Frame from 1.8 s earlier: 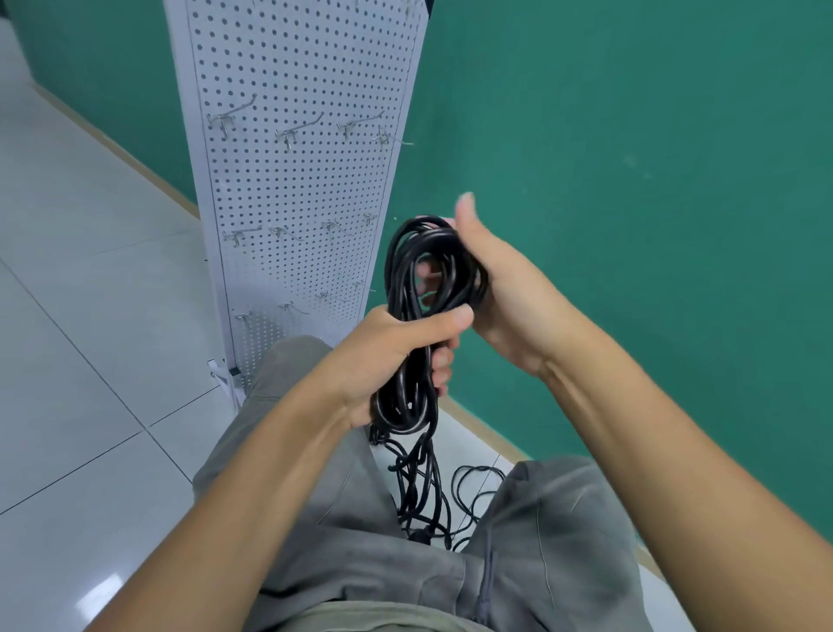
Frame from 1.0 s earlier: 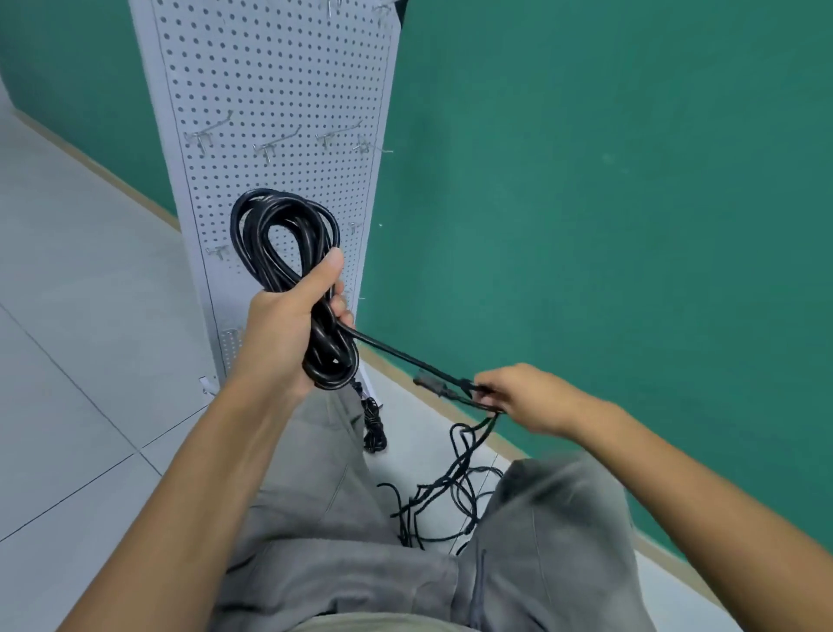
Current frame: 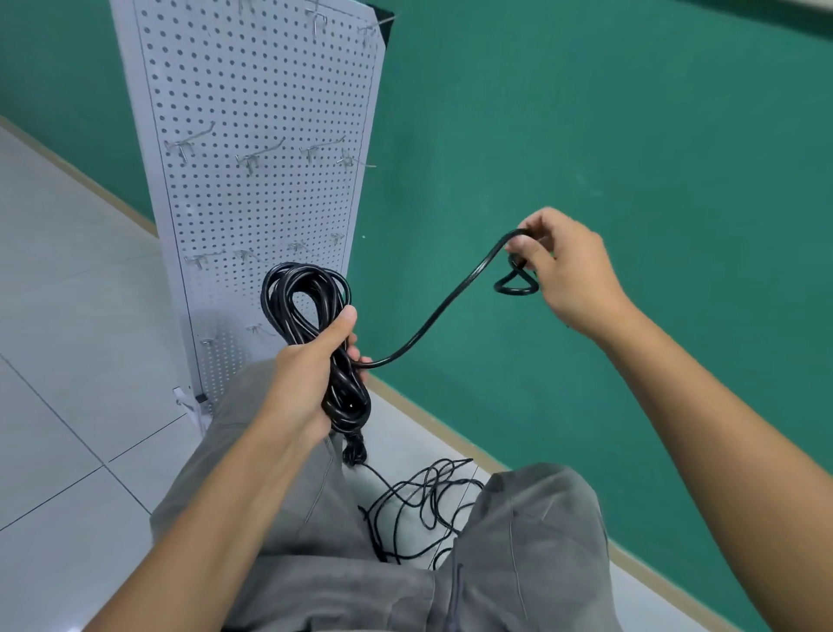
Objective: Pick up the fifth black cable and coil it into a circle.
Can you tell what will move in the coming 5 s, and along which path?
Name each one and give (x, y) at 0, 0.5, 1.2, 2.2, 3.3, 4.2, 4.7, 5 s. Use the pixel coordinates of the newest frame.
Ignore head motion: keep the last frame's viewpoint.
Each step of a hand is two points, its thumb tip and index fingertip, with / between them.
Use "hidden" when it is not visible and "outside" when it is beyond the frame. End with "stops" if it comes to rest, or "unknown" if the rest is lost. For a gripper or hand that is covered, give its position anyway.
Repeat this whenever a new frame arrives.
coiled black power cable: (323, 339) (315, 330) (253, 316) (358, 340) (352, 347) (326, 344) (312, 333) (326, 330)
left hand: (355, 308)/(356, 338) (343, 294)/(346, 326) (289, 285)/(295, 316) (375, 304)/(397, 356) (391, 356)/(387, 360) (359, 353)/(358, 357) (347, 340)/(346, 342) (363, 339)/(363, 336)
right hand: (515, 239)/(514, 245) (438, 400)/(433, 403) (399, 411)/(391, 422) (374, 353)/(408, 352) (460, 400)/(441, 382) (487, 342)/(472, 354) (506, 360)/(498, 371) (407, 345)/(401, 337)

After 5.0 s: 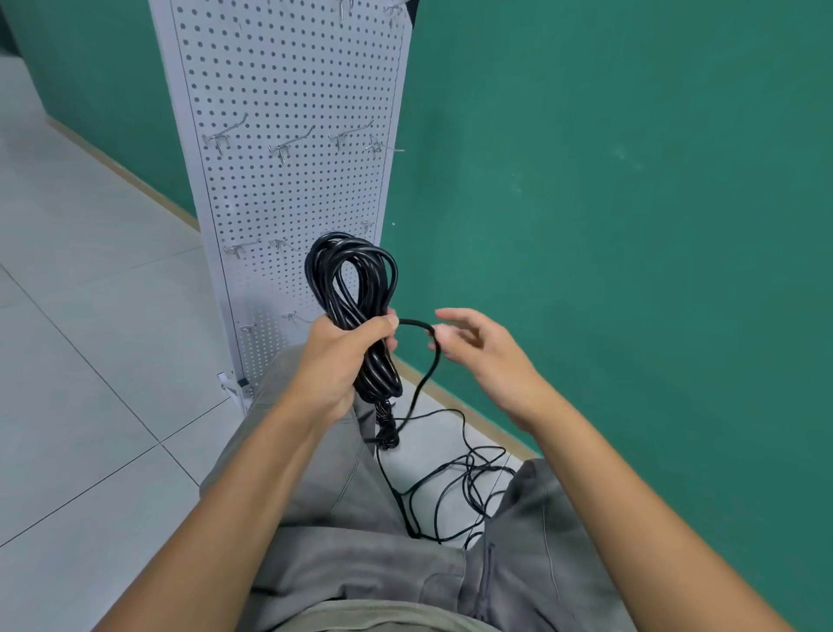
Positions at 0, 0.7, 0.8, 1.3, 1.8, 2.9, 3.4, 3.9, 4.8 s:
coiled black power cable: (357, 313) (433, 346) (464, 348) (524, 380) (492, 337) (457, 349) (480, 368) (544, 385) (488, 350)
left hand: (392, 321)/(393, 319) (460, 387)/(456, 378) (473, 397)/(459, 390) (486, 411)/(478, 381) (503, 373)/(497, 371) (500, 346)/(498, 347) (525, 400)/(524, 382) (539, 424)/(545, 387) (532, 376)/(524, 360)
right hand: (437, 327)/(431, 320) (493, 309)/(509, 340) (493, 301)/(521, 343) (479, 201)/(505, 305) (499, 261)/(507, 281) (511, 353)/(523, 376) (580, 268)/(529, 367) (541, 230)/(541, 333) (503, 313)/(527, 309)

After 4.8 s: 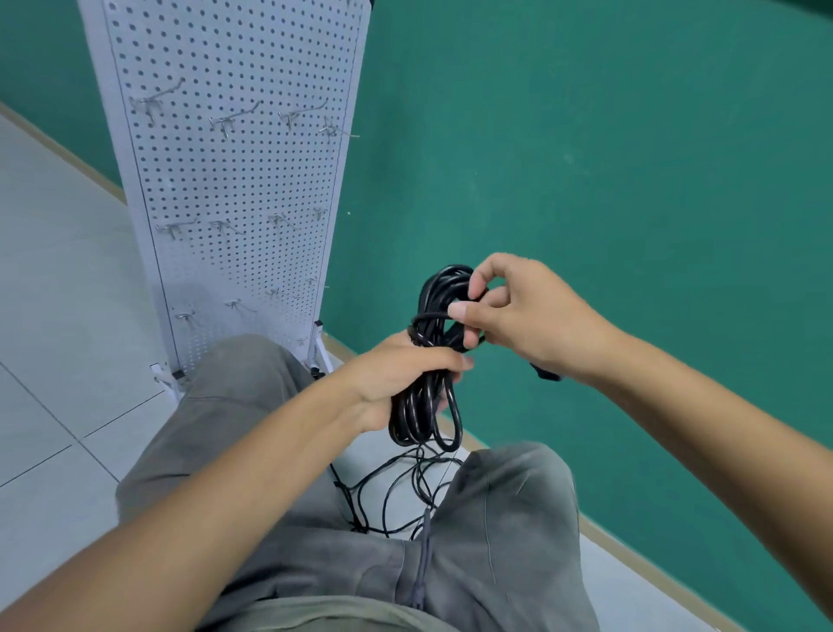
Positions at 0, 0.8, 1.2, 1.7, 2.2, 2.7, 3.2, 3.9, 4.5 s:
coiled black power cable: (433, 341) (418, 321) (407, 330) (446, 371) (438, 380) (441, 377) (465, 371) (467, 359) (461, 335)
left hand: (475, 368)/(468, 352) (455, 325)/(443, 321) (439, 333)/(421, 332) (471, 394)/(452, 363) (467, 377)/(471, 387) (430, 324)/(496, 358) (485, 407)/(479, 378) (415, 368)/(445, 344) (502, 372)/(443, 336)
right hand: (449, 304)/(472, 301) (454, 326)/(496, 301) (504, 324)/(500, 346) (474, 377)/(451, 365) (459, 341)/(431, 364) (461, 318)/(438, 320) (476, 317)/(449, 339) (452, 336)/(435, 348) (535, 275)/(468, 277)

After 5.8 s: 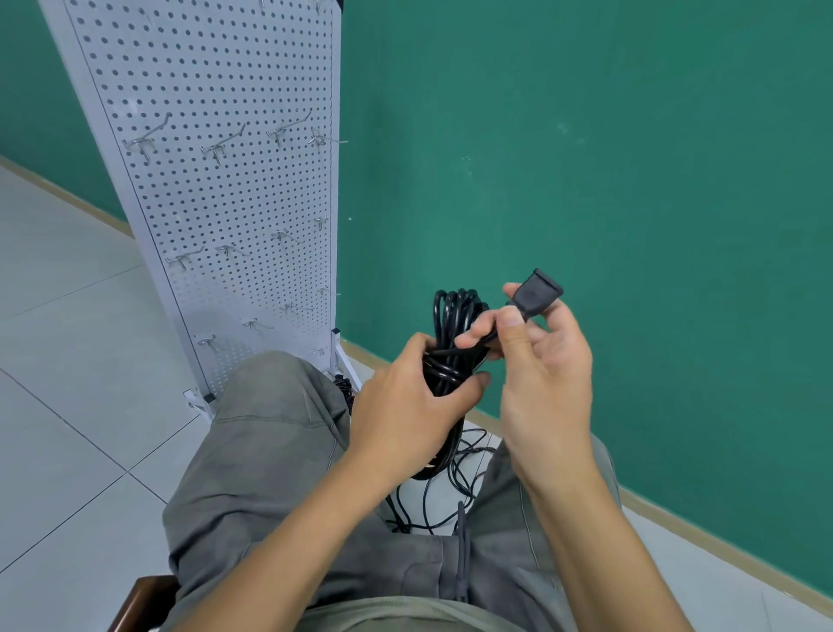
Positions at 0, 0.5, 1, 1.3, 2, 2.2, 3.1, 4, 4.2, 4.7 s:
coiled black power cable: (452, 362) (449, 360) (453, 350) (458, 366) (432, 334) (437, 335) (459, 363) (460, 375) (450, 358) (400, 320)
left hand: (487, 369)/(444, 372) (485, 354)/(468, 349) (467, 328)/(474, 324) (465, 334)/(473, 320) (434, 330)/(442, 310) (435, 329)/(444, 314) (460, 338)/(471, 307) (423, 323)/(468, 319) (431, 321)/(439, 293) (415, 297)/(395, 270)
right hand: (505, 307)/(503, 295) (528, 294)/(526, 285) (516, 318)/(504, 299) (495, 323)/(487, 296) (454, 338)/(459, 301) (450, 337)/(455, 317) (468, 332)/(466, 327) (464, 348)/(476, 325) (468, 326)/(468, 314) (455, 303)/(440, 307)

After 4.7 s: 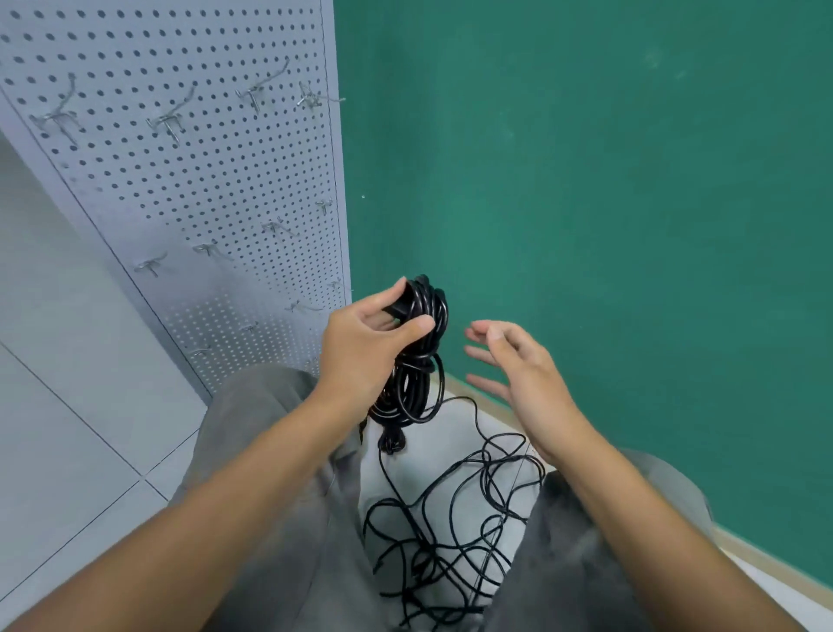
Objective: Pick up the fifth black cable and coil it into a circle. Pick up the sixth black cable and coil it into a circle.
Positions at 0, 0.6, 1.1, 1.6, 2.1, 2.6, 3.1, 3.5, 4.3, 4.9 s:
coiled black power cable: (414, 352) (402, 365) (407, 382) (406, 387) stops
long black power cable: (449, 534) (449, 534) (449, 534) (449, 534) (467, 506) (459, 463) (488, 448) (529, 433) (726, 298) (596, 401)
left hand: (432, 324)/(406, 282) (419, 345)/(403, 333) (416, 358)/(409, 357) (410, 377)/(393, 368) (410, 387)/(396, 380) (473, 371)/(465, 366) (530, 326)/(529, 325) (597, 224)/(597, 237) (671, 33)/(699, 145) (637, 151)/(654, 195)
right hand: (490, 330)/(469, 333) (471, 384)/(470, 387) (443, 401)/(441, 393) (443, 414)/(443, 396) (452, 402)/(451, 403) (465, 341)/(464, 346) (534, 249)/(528, 260) (552, 317)/(508, 336) (717, 120)/(691, 151) (704, 170)/(561, 260)

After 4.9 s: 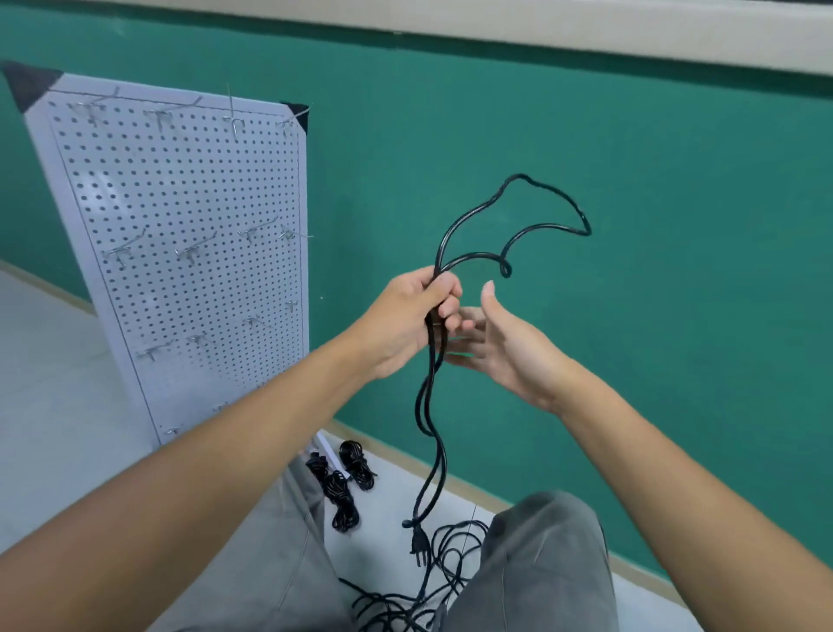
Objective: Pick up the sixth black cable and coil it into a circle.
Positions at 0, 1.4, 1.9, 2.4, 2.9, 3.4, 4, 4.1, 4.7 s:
long black power cable: (433, 371) (399, 492) (410, 463) (411, 460) (371, 485) (355, 495) (290, 511) (275, 509) (314, 472)
left hand: (453, 278)/(457, 295) (390, 306)/(404, 336) (404, 267)/(435, 296) (385, 330)/(397, 297) (340, 368)/(392, 370) (363, 382)/(391, 426) (286, 366)/(293, 399) (261, 360)/(266, 392) (248, 378)/(247, 406)
right hand: (480, 285)/(433, 325) (491, 389)/(482, 401) (433, 348)/(422, 350) (439, 344)/(427, 346) (373, 381)/(373, 394) (407, 337)/(359, 337) (357, 414)/(307, 459) (334, 450)/(301, 503) (364, 452)/(368, 457)

